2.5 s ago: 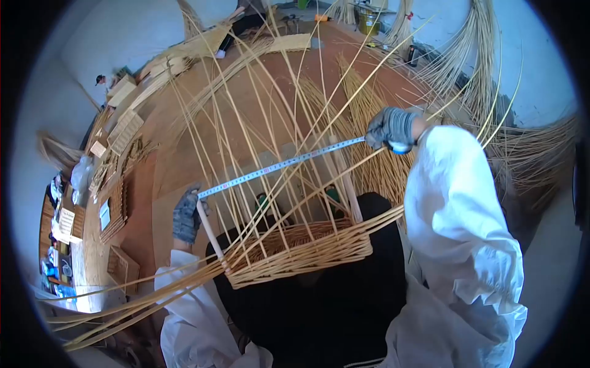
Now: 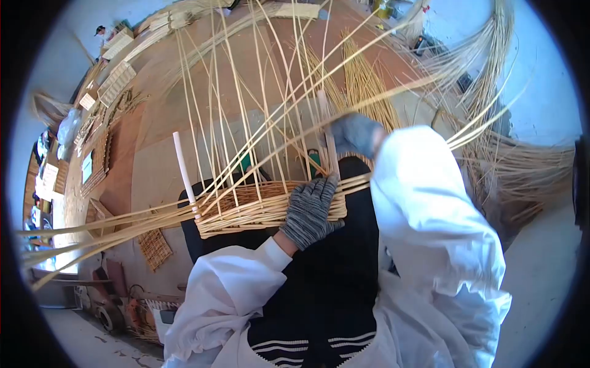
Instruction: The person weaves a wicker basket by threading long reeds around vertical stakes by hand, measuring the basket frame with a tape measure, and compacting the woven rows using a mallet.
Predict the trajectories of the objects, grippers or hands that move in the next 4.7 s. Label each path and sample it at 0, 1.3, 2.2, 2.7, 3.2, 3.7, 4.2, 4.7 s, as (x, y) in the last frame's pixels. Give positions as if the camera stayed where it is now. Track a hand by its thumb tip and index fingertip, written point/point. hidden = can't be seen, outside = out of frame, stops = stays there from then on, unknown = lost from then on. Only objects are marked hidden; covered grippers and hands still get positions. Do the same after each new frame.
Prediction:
partly woven wicker basket: (267, 204) (305, 139) (275, 169) (259, 170) (251, 199) (243, 195) (232, 201) (232, 203)
left hand: (342, 223)/(334, 176) (237, 103)/(249, 99) (199, 151)/(209, 152) (185, 154)/(195, 158) (205, 171)/(214, 174) (204, 163)/(209, 171) (196, 170)/(207, 177) (195, 197)/(198, 187)
right hand: (327, 129)/(324, 128) (379, 171)/(379, 114) (327, 115)/(341, 115) (314, 100)/(328, 97) (268, 164)/(257, 150) (283, 196)/(277, 186) (223, 118)/(226, 115) (249, 196)/(256, 181)

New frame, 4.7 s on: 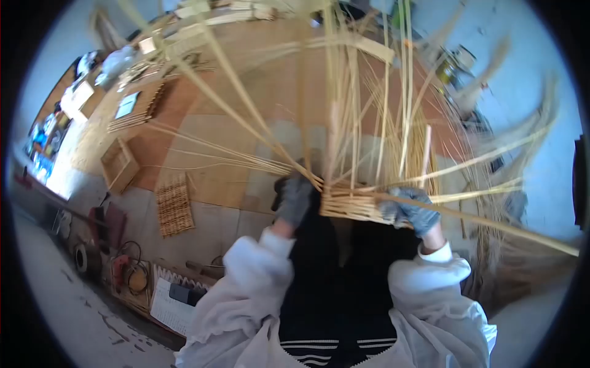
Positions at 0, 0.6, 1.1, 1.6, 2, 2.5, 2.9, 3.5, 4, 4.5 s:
partly woven wicker basket: (360, 202) (371, 209) (360, 205) (369, 203) (376, 211) (369, 210) (365, 209) (365, 206) (363, 203) (367, 206)
left hand: (316, 185)/(320, 177) (327, 220)/(325, 201) (327, 161)/(330, 169) (350, 196)/(347, 195) (361, 198)/(351, 193) (356, 189)/(344, 190) (370, 196)/(348, 193) (391, 234)/(394, 199) (390, 225)/(389, 189) (385, 224)/(391, 186)
right hand: (390, 201)/(387, 192) (428, 195)/(423, 197) (431, 185)/(416, 199) (406, 192)/(400, 197) (415, 165)/(419, 159) (434, 156)/(429, 152) (419, 204)/(413, 203) (438, 204)/(436, 210) (435, 184)/(438, 187) (439, 187)/(441, 187)

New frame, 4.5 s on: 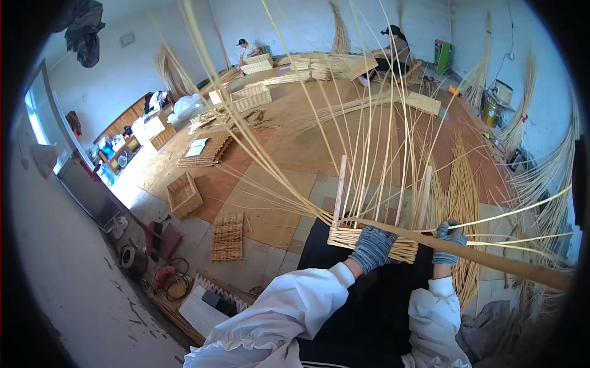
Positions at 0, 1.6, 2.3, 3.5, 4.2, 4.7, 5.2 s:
partly woven wicker basket: (376, 241) (385, 242) (383, 247) (389, 246) (391, 248) (383, 238) (371, 236)
left hand: (393, 258)/(398, 223) (409, 235)/(391, 234) (422, 243)/(416, 235) (398, 231)/(395, 232) (419, 262)/(428, 231) (417, 267)/(428, 235) (345, 198)/(350, 204)
right hand: (445, 222)/(450, 223) (486, 176)/(482, 178) (499, 246)/(491, 245) (414, 243)/(417, 242) (420, 242)/(419, 235) (436, 223)/(440, 214) (388, 260)/(395, 230)

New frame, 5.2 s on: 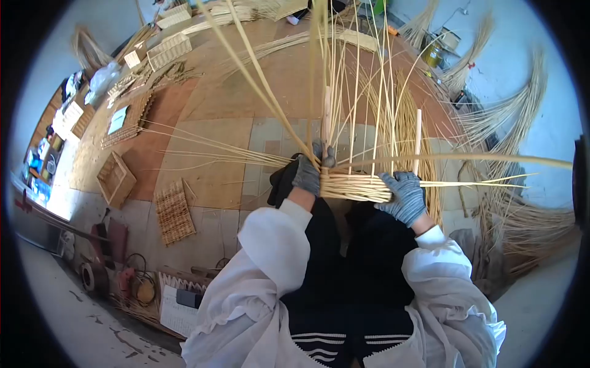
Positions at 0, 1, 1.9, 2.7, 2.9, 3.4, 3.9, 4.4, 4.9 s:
partly woven wicker basket: (358, 184) (350, 183) (352, 183) (356, 184) (365, 185) (361, 188) (371, 186) (367, 187) (362, 188)
left hand: (319, 142)/(326, 149) (318, 134)/(325, 141) (336, 168)/(325, 169) (362, 191)/(346, 180) (348, 153)/(344, 154) (339, 155)/(338, 155) (373, 167)/(363, 162) (382, 171)/(369, 170) (386, 165)/(367, 164)
right hand: (380, 208)/(384, 174) (322, 177)/(325, 171) (345, 121)/(346, 106) (399, 153)/(394, 155) (399, 151)/(393, 159) (412, 165)/(405, 166) (427, 159)/(426, 161) (387, 119)/(388, 103) (445, 160)/(443, 164)

